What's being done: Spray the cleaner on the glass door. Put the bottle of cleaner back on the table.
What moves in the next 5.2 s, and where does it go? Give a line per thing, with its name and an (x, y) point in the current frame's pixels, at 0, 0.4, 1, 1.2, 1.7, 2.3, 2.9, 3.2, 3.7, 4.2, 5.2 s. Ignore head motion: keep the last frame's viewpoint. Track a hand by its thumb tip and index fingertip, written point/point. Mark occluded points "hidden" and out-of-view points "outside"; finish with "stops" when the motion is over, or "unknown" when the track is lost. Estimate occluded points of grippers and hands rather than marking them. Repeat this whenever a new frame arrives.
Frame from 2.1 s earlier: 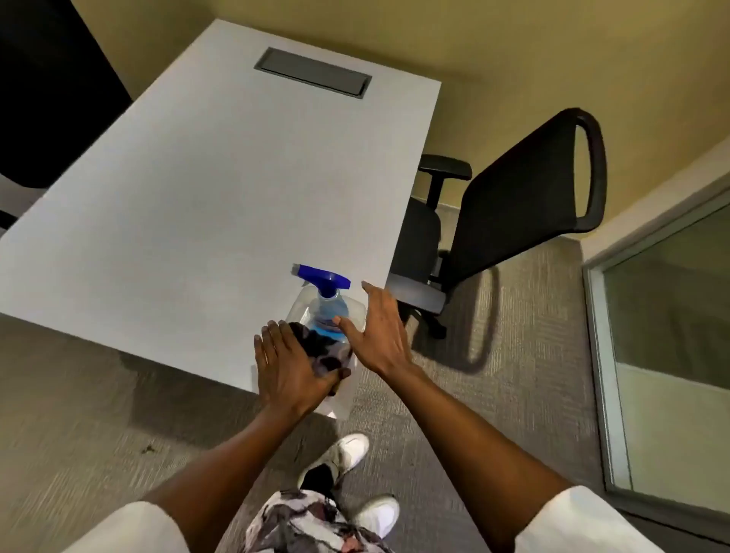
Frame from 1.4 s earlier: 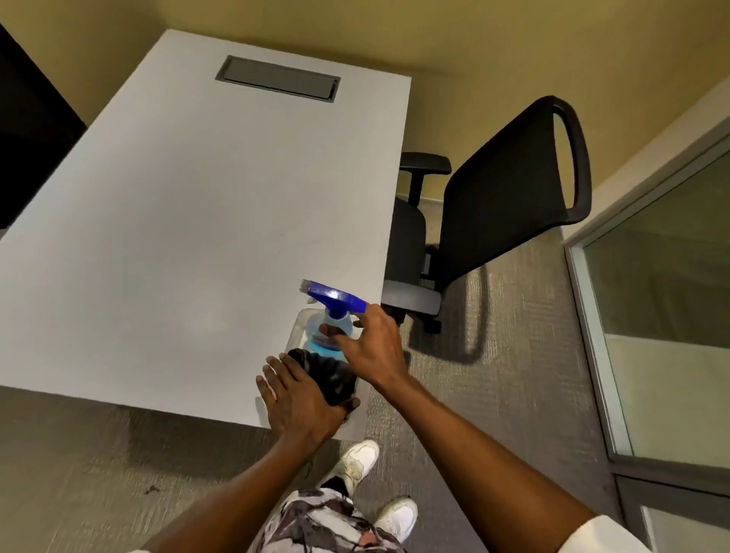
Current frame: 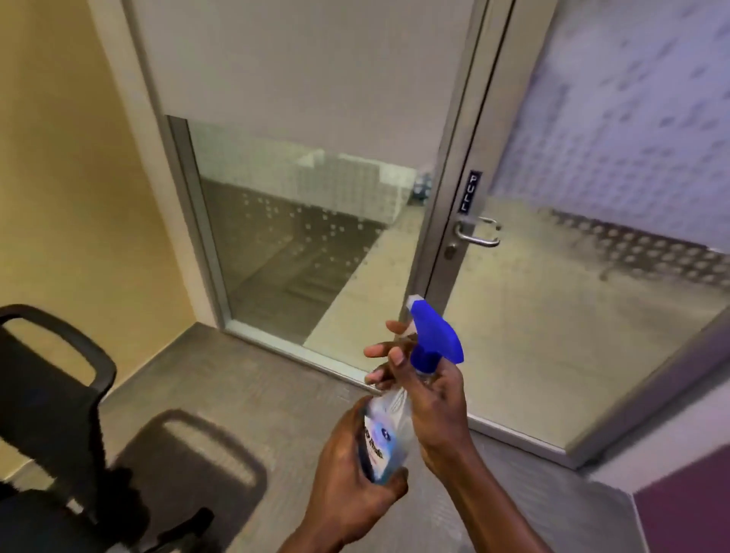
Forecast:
clear spray bottle with blue trigger: (398, 401) (508, 350) (631, 223) (638, 175) (656, 121) (710, 116) outside outside (609, 172) (534, 215) (325, 321)
left hand: (414, 462)/(378, 395) (491, 427)/(480, 377) (559, 290)/(551, 248) (541, 199)/(542, 142) (495, 173)/(533, 122) (513, 142)/(539, 120) (511, 152)/(539, 124) (501, 162)/(542, 121) (544, 169)/(545, 124) (533, 264)/(529, 214) (347, 363)/(300, 340)

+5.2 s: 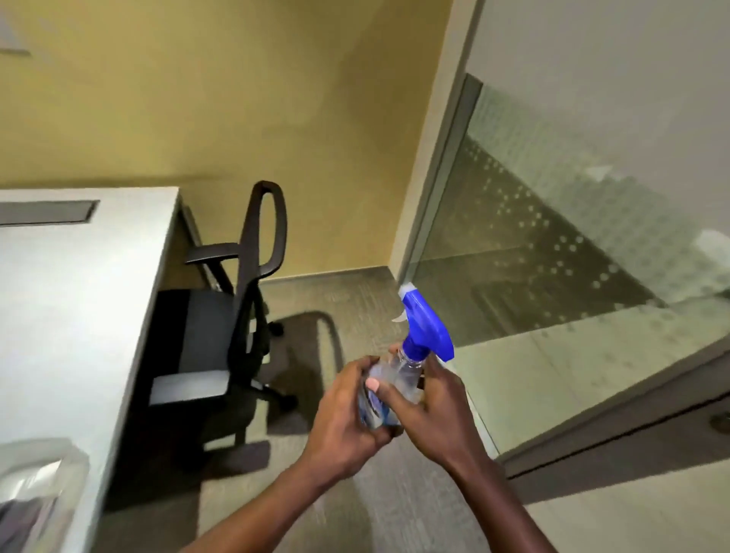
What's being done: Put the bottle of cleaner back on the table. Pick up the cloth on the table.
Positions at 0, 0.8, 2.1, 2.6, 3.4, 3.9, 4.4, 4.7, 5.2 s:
clear spray bottle with blue trigger: (401, 366) (68, 367) (21, 388) stops
grey and yellow cloth with black trim: (23, 527) (23, 527) (23, 527) (23, 527) (16, 530) outside (5, 448) (103, 401) (297, 369)
left hand: (398, 426)/(375, 360) (85, 422)/(30, 396) (25, 529)/outside (28, 530)/outside (20, 536)/outside (26, 535)/outside (29, 503)/outside (49, 449)/(16, 372) (268, 364)/(265, 349)
right hand: (373, 380)/(389, 364) (62, 389)/(94, 373) (21, 406)/(42, 374) (11, 467)/(16, 447) outside outside outside (95, 351)/(93, 356) (312, 343)/(326, 330)

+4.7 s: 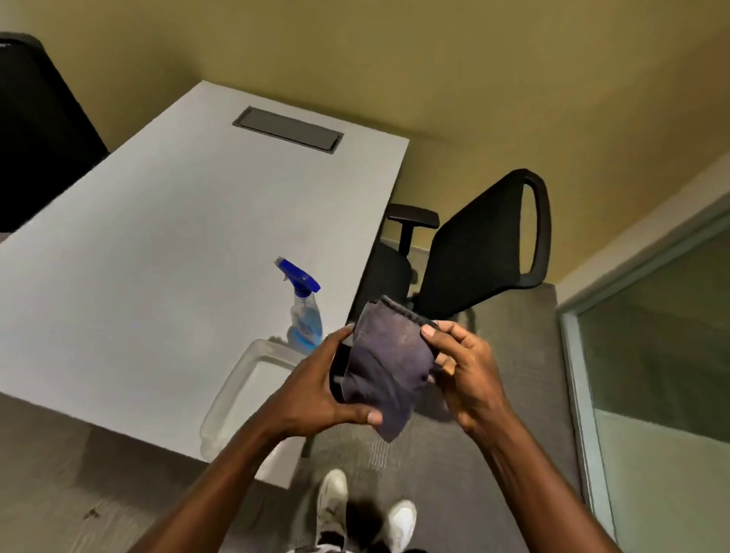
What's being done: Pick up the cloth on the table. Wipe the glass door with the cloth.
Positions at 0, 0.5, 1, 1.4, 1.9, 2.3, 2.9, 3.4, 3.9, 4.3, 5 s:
grey and yellow cloth with black trim: (388, 365) (607, 439) outside outside outside hidden hidden hidden hidden hidden hidden
left hand: (382, 412)/(363, 323) (575, 424)/(570, 402) outside outside outside unknown
right hand: (423, 331)/(417, 333) (682, 452)/(690, 437) outside outside unknown

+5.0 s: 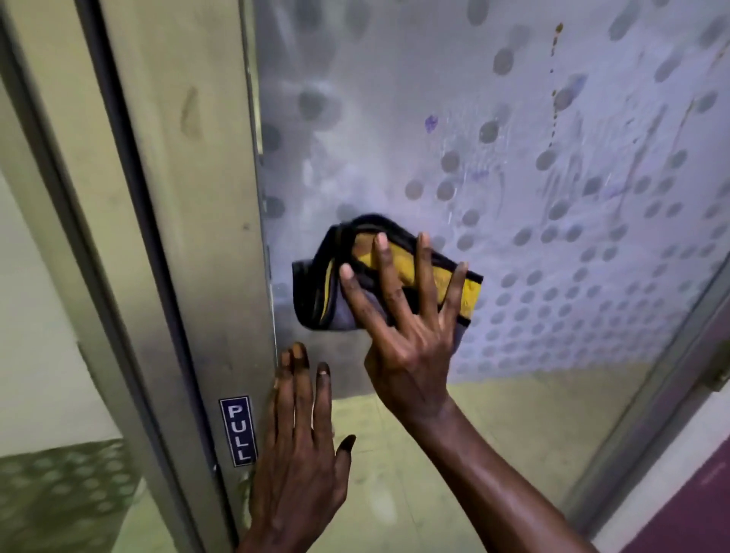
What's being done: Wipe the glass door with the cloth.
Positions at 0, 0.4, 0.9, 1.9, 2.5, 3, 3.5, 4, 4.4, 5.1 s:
grey and yellow cloth with black trim: (384, 279) (351, 313) (407, 203) (431, 198) (582, 246) (613, 240) (627, 243) (687, 241) (658, 258) (711, 200)
left hand: (347, 437)/(314, 364) (341, 441)/(309, 377) (406, 381)/(365, 314) (449, 380)/(408, 319) (500, 395)/(473, 324) (532, 380)/(508, 313) (555, 374)/(529, 314) (576, 360)/(554, 302) (597, 360)/(561, 303) (584, 357)/(550, 301)
right hand: (406, 307)/(359, 261) (350, 331)/(321, 295) (435, 236)/(394, 183) (450, 222)/(407, 176) (588, 280)/(580, 229) (617, 278)/(611, 224) (634, 268)/(620, 226) (690, 285)/(688, 227) (659, 292)/(657, 239) (701, 235)/(705, 186)

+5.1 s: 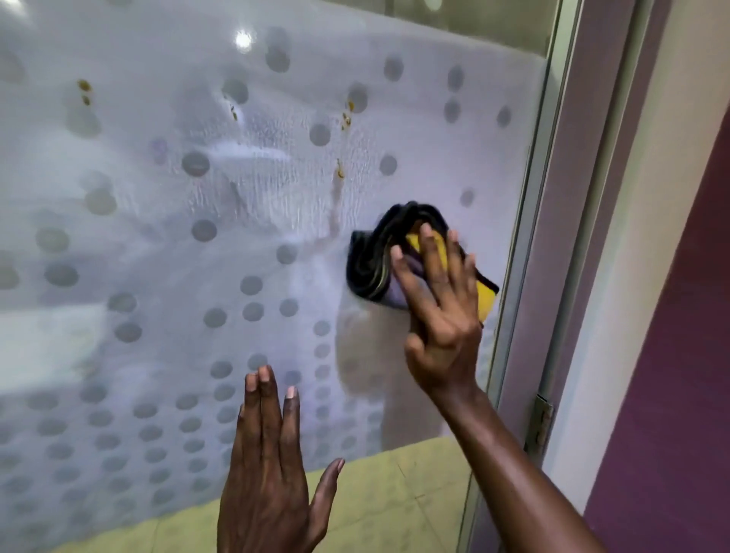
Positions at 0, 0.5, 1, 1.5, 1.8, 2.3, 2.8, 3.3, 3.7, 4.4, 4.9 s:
grey and yellow cloth with black trim: (419, 262) (403, 249) (370, 219) (303, 232) (338, 101) (255, 108) (133, 51) outside outside outside (63, 469)
left hand: (336, 452)/(281, 388) (333, 440)/(274, 377) (311, 434)/(247, 373) (262, 442)/(184, 375) (218, 456)/(136, 387) (147, 476)/(53, 405) (90, 496)/outside (26, 526)/outside outside outside (48, 542)/outside
right hand: (424, 299)/(404, 248) (426, 281)/(385, 232) (395, 263)/(342, 202) (321, 264)/(260, 212) (329, 174)/(316, 63) (250, 189)/(242, 62) (147, 143)/outside outside outside outside (84, 483)/(29, 433)

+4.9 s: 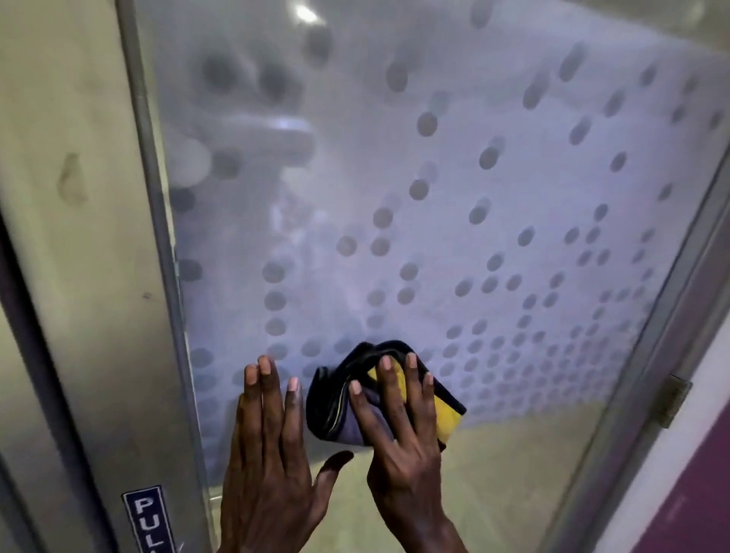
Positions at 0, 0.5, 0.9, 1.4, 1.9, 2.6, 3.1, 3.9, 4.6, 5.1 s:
grey and yellow cloth with black trim: (382, 397) (477, 112) (443, 400) (573, 65) (504, 369) (555, 293) (616, 205) outside (595, 335) (398, 390)
left hand: (353, 452)/(288, 375) (397, 408)/(343, 341) (390, 415)/(364, 349) (424, 411)/(384, 347) (456, 401)/(413, 338) (488, 381)/(461, 317) (500, 390)/(478, 325) (503, 387)/(487, 322) (396, 425)/(346, 358) (345, 438)/(289, 363)
right hand: (391, 410)/(357, 369) (487, 156)/(463, 96) (466, 415)/(420, 374) (565, 133)/(562, 28) (523, 386)/(484, 346) (571, 322)/(545, 274) (612, 243)/(604, 191) (726, 186)/outside (563, 373)/(603, 324) (411, 410)/(376, 369)

